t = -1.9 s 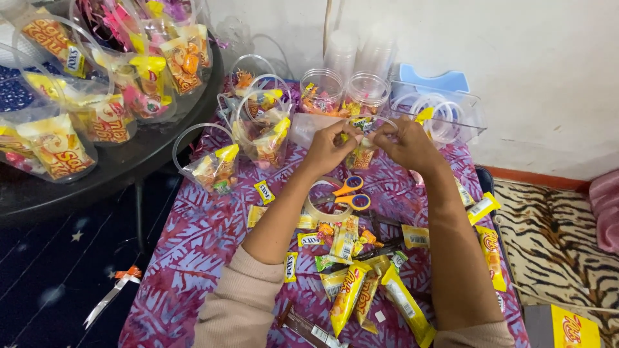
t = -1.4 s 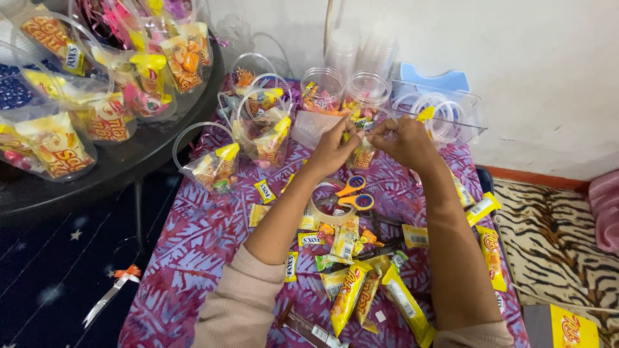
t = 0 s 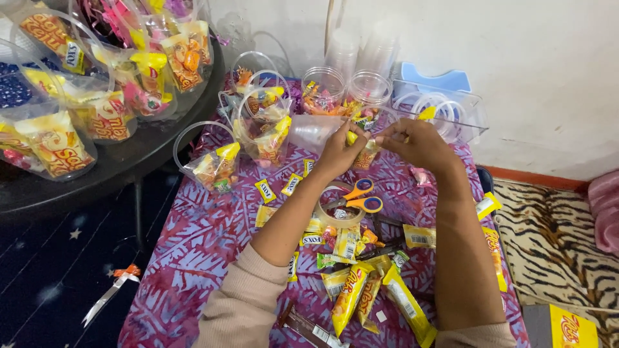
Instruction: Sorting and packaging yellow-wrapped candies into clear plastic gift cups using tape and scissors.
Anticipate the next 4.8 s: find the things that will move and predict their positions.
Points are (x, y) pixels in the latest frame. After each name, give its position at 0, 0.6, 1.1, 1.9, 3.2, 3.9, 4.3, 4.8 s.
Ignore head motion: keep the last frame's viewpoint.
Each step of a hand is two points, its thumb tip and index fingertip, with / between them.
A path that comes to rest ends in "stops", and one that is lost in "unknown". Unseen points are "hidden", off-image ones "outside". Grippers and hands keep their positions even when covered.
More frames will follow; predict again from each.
small piece of clear tape: hidden hidden hidden hidden hidden (475, 126) (478, 125) (494, 93)
right hand: (388, 140)/(385, 139) (381, 140)/(381, 141) (381, 130)/(386, 123) (381, 135)/(395, 110) (481, 120)/(484, 126) (477, 125)/(480, 125) (493, 129)/(486, 125) (501, 92)/(494, 95)

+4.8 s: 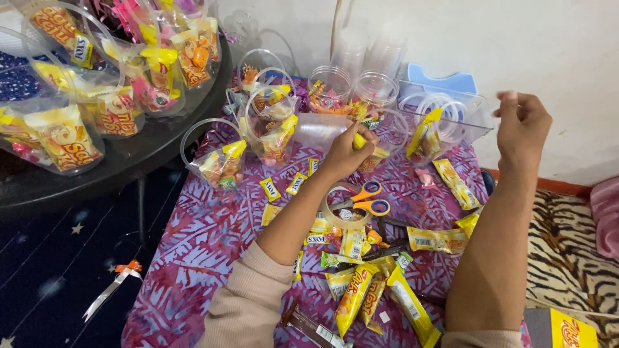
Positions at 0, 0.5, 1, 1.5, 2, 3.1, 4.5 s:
small piece of clear tape: (501, 97) (391, 119) (388, 126) (386, 127) (379, 134) (378, 134) hidden
right hand: (508, 96)/(501, 98) (434, 94)/(393, 121) (427, 101)/(393, 128) (412, 105)/(387, 133) (383, 134)/(384, 133) (380, 137)/(382, 131) (380, 142)/(382, 128)

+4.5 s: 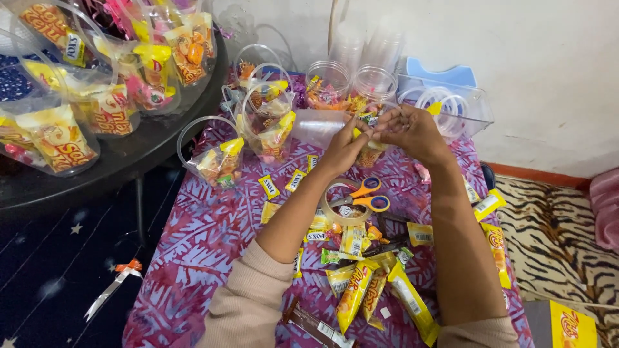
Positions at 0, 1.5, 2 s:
right hand: (377, 137)/(378, 122) (378, 136)/(375, 132) (378, 139)/(381, 142)

